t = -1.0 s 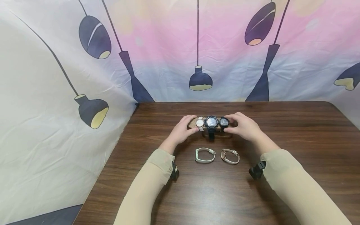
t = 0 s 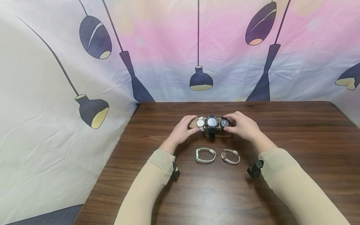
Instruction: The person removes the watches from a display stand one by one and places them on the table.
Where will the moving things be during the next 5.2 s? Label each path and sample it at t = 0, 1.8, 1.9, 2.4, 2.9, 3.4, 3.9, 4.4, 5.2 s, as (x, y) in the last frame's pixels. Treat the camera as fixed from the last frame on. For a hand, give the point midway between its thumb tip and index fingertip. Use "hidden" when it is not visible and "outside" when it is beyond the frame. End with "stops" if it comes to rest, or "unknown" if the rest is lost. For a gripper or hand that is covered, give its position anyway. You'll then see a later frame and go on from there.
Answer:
black square-faced watch: (225, 124) (230, 124) (231, 124) (234, 124) (238, 124) (241, 124) (243, 124) (246, 124) (249, 124)
right hand: (220, 123) (224, 124) (224, 124) (227, 124) (232, 124) (235, 123) (237, 123) (240, 123) (244, 123)

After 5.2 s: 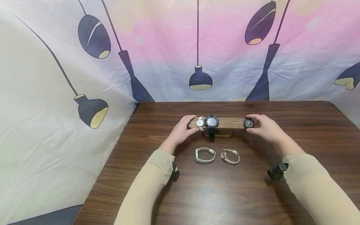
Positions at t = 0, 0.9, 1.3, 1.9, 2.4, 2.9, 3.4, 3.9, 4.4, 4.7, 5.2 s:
black square-faced watch: (249, 124) (252, 124) (253, 125) (253, 127) (253, 132) (251, 140) (249, 147) (248, 149) (246, 152) stops
right hand: (243, 123) (247, 123) (247, 124) (247, 126) (248, 132) (245, 140) (243, 147) (242, 150) (240, 152) stops

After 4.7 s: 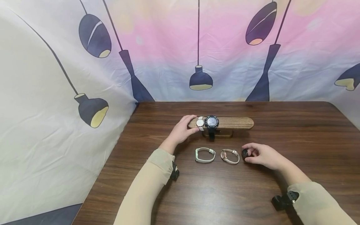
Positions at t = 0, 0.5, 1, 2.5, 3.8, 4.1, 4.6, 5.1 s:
right hand: (240, 154) (240, 154) (240, 154) (244, 133) (242, 124) (240, 123) (235, 122) (232, 123)

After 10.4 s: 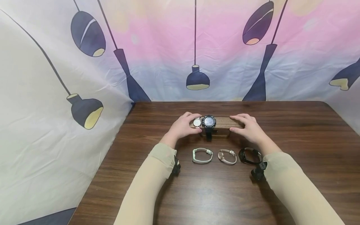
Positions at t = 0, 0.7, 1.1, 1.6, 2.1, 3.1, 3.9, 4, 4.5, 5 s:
white round-faced watch: (197, 123) (194, 123) (192, 123) (190, 123) (189, 123) (189, 123) (185, 122) (185, 122) (182, 122) (180, 123)
left hand: (197, 123) (194, 123) (192, 123) (190, 123) (190, 123) (189, 123) (184, 122) (183, 122) (180, 122) (178, 123)

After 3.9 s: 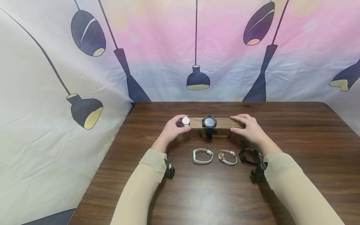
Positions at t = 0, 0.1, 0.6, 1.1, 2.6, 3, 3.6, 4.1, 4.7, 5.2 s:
white round-faced watch: (186, 122) (185, 122) (183, 123) (180, 123) (184, 127) (187, 129) (191, 134) (195, 138) (197, 143) (197, 145)
left hand: (185, 122) (184, 122) (181, 122) (179, 123) (182, 127) (185, 129) (189, 134) (193, 138) (195, 144) (195, 144)

